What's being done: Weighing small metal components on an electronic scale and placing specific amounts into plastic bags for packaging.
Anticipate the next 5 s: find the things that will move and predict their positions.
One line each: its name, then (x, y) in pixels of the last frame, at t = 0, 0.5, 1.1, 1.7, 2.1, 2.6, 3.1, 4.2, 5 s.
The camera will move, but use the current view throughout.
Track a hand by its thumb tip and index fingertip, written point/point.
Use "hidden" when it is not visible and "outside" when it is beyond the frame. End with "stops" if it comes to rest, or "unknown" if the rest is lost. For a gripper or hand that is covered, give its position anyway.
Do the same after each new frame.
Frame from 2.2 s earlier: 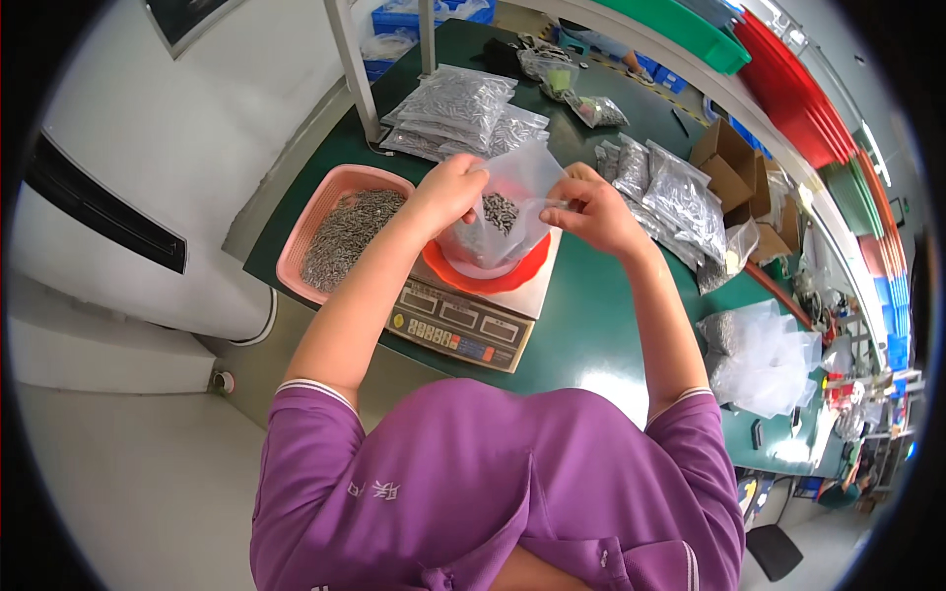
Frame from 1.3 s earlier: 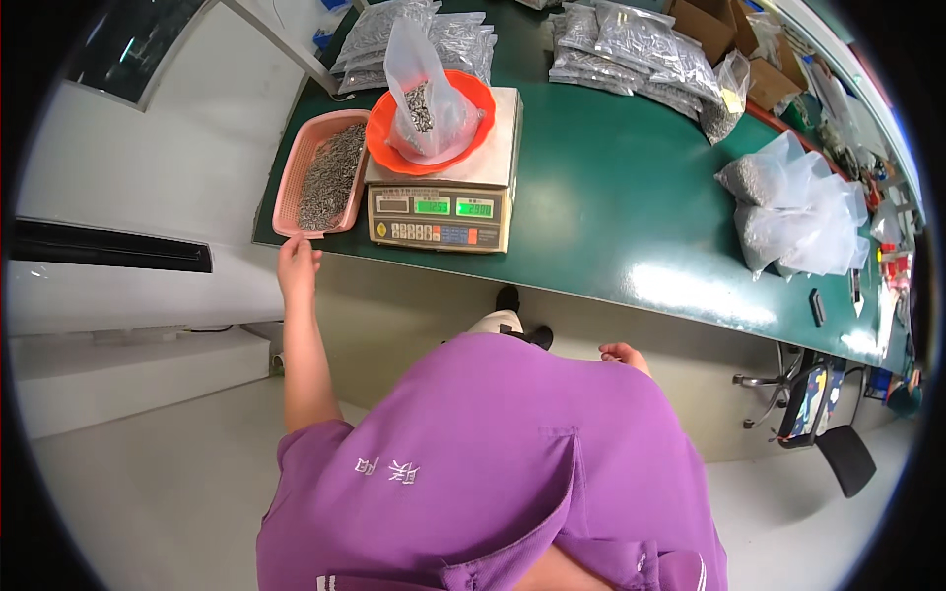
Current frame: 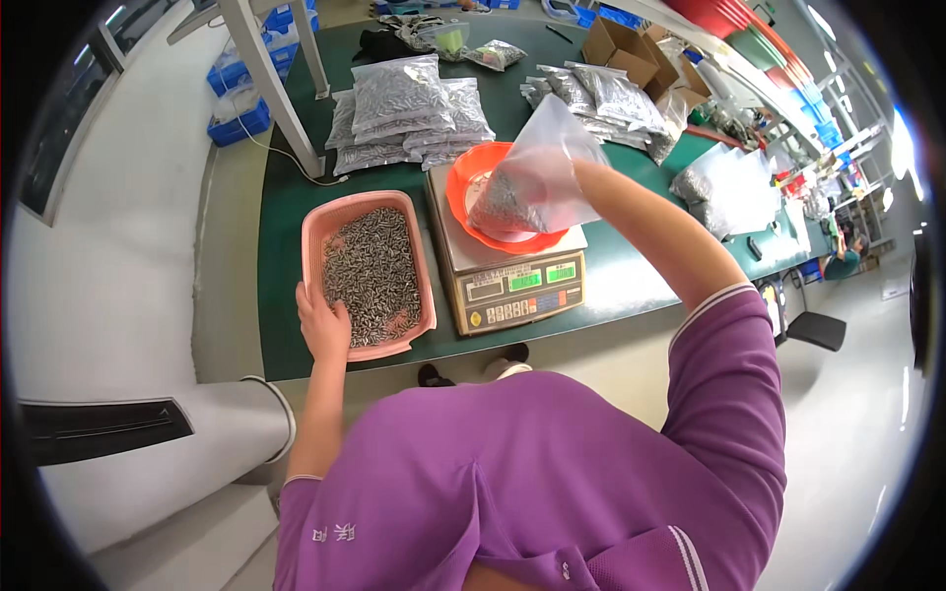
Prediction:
translucent plastic bag of metal parts: (532, 180) (540, 186) (543, 189) (543, 189) (543, 189) (544, 186) (555, 185) (552, 190) (544, 190)
left hand: (337, 302)/(312, 282) (338, 305)/(319, 286) (340, 306)/(323, 287) (338, 307)/(320, 282) (334, 308)/(319, 285) (345, 307)/(330, 283) (363, 291)/(364, 283) (580, 161)/(587, 169) (368, 299)/(366, 275)
right hand: (525, 193)/(512, 182) (535, 183)/(530, 176) (529, 134)/(538, 155) (344, 309)/(341, 297) (388, 329)/(390, 326) (616, 222)/(605, 208) (515, 295)/(503, 284) (605, 178)/(604, 177) (662, 343)/(657, 345)

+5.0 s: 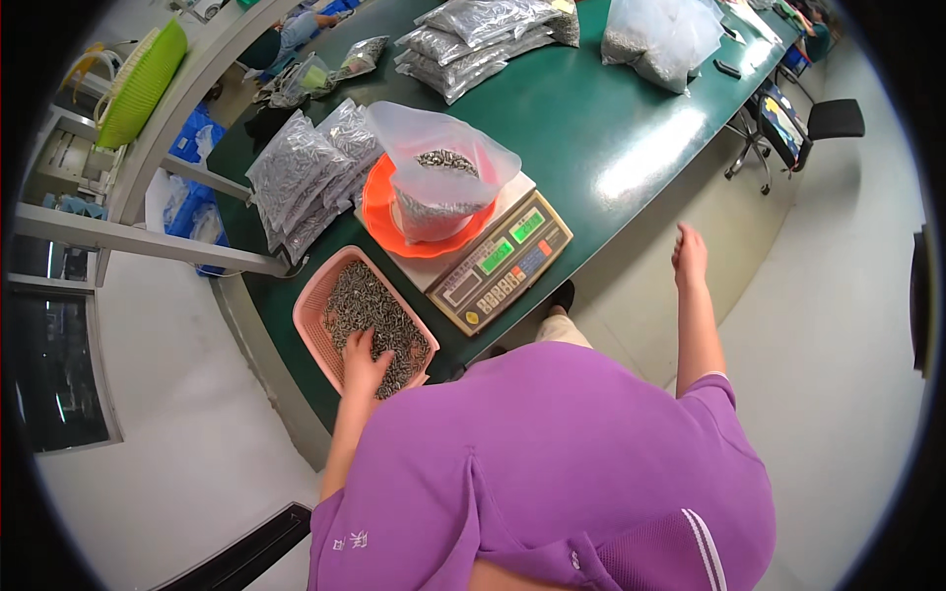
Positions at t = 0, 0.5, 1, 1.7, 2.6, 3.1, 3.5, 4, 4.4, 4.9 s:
left hand: (381, 348)/(368, 330) (362, 334)/(366, 330) (342, 340)/(346, 335) (362, 222)/(378, 207) (404, 117)/(430, 112) (299, 280)/(307, 270) (306, 319)/(310, 307) (320, 240)/(332, 224) (350, 171)/(371, 161) (432, 136)/(445, 134)
right hand: (682, 226)/(678, 232) (650, 293)/(649, 298) (635, 290)/(634, 292) (645, 304)/(646, 307) (655, 327)/(654, 329) (643, 326)/(643, 328) (626, 307)/(624, 309) (633, 321)/(632, 324) (636, 330)/(636, 334) (630, 319)/(629, 323)

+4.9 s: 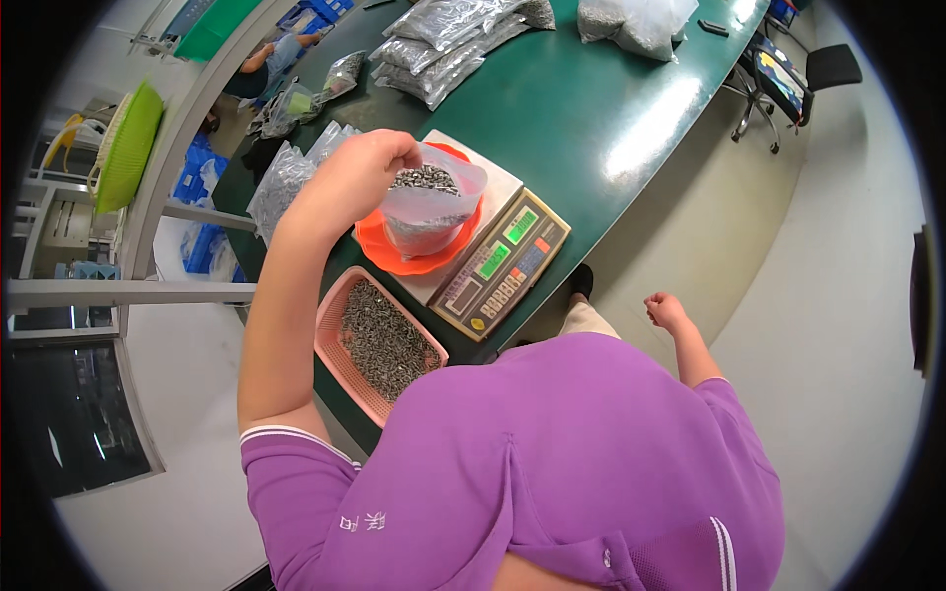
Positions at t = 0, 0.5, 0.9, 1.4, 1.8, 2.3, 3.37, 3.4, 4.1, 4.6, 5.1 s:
pinch of small metal parts: hidden hidden hidden hidden (373, 355) (345, 344) hidden hidden hidden hidden hidden
left hand: (397, 160)/(410, 155) (331, 169)/(355, 147) (378, 337)/(362, 318) (387, 350)/(383, 343) (369, 345)/(369, 340) (323, 343)/(343, 315) (403, 164)/(417, 157) (397, 167)/(412, 158) (385, 367)/(372, 349) (383, 359)/(379, 357) (379, 358)/(378, 356)
right hand: (646, 303)/(646, 306) (656, 314)/(656, 317) (644, 314)/(643, 316) (627, 305)/(628, 307) (635, 306)/(634, 307) (625, 301)/(625, 303) (644, 322)/(644, 325) (646, 323)/(646, 327) (633, 311)/(632, 312) stops

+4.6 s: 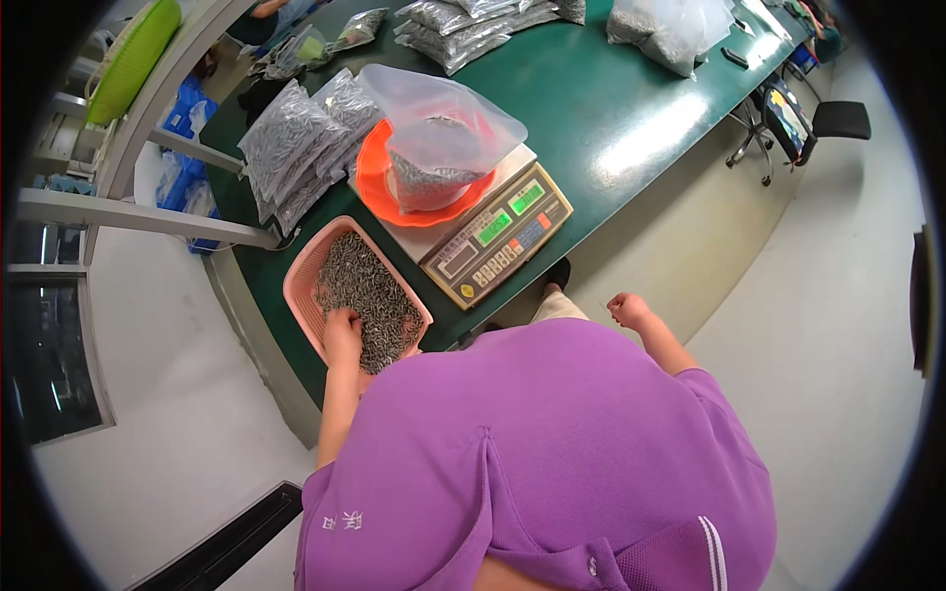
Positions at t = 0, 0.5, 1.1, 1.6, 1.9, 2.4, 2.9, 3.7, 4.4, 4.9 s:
left hand: (356, 321)/(353, 317) (353, 319)/(352, 316) (328, 307)/(329, 295) (317, 302)/(330, 273) (371, 315)/(359, 314) (374, 322)/(365, 321) (350, 313)/(358, 311) (331, 214)/(346, 205) (362, 89)/(384, 69) (241, 330)/(235, 322)
right hand: (611, 308)/(609, 308) (615, 308)/(612, 308) (614, 303)/(613, 305) (616, 304)/(615, 305) (618, 306)/(617, 307) (615, 307)/(612, 307) (613, 303)/(612, 304) (618, 302)/(616, 303) (629, 326)/(629, 329) (628, 322)/(624, 322)

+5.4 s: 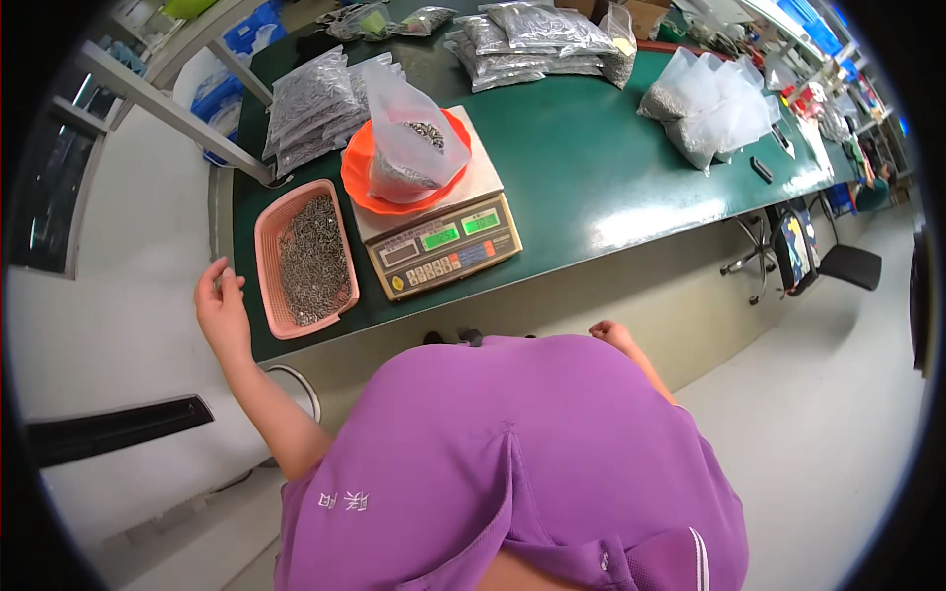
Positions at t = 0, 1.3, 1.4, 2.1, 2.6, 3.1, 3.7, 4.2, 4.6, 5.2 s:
translucent plastic bag of metal parts: (412, 140) (412, 140) (412, 140) (411, 129) (395, 136) (573, 70) (644, 95) (648, 92) stops
left hand: (226, 272)/(224, 260) (346, 306)/(327, 295) (348, 306)/(330, 297) (399, 140)/(340, 132) (340, 133)/(349, 129) (491, 29)/(492, 29) (623, 86)/(617, 87) (624, 83)/(611, 86) (632, 77)/(609, 85) (583, 207)/(564, 187)
right hand: (593, 332)/(592, 332) (626, 334)/(626, 334) (627, 333)/(627, 334) (447, 128)/(445, 94) (418, 93)/(400, 93) (616, 38)/(599, 35) (656, 72)/(646, 69) (666, 75)/(660, 67) (678, 105)/(676, 104) (716, 77)/(719, 79)

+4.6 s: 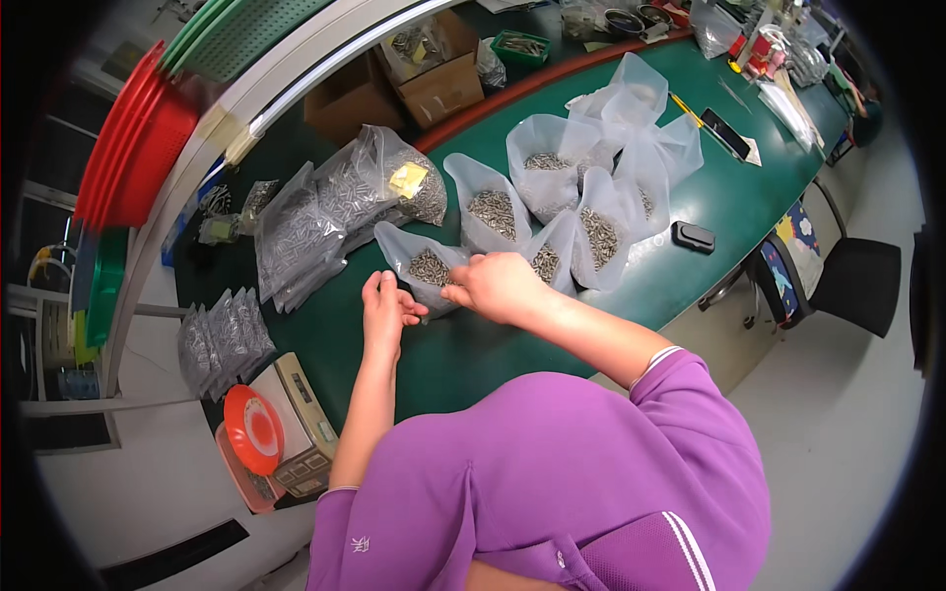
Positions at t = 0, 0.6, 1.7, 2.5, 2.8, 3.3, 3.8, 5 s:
left hand: (387, 273)/(385, 275) (422, 397)/(401, 380) (436, 410)/(407, 383) (435, 409)/(408, 382) (435, 407)/(408, 381) (440, 404)/(412, 378) (441, 400)/(411, 371) (708, 230)/(696, 203)
right hand: (455, 290)/(463, 276) (537, 171)/(550, 166) (678, 118)/(663, 102) (630, 219)/(636, 212) (602, 269)/(617, 266) (549, 321)/(556, 316) (586, 367)/(594, 361) (772, 203)/(769, 182)

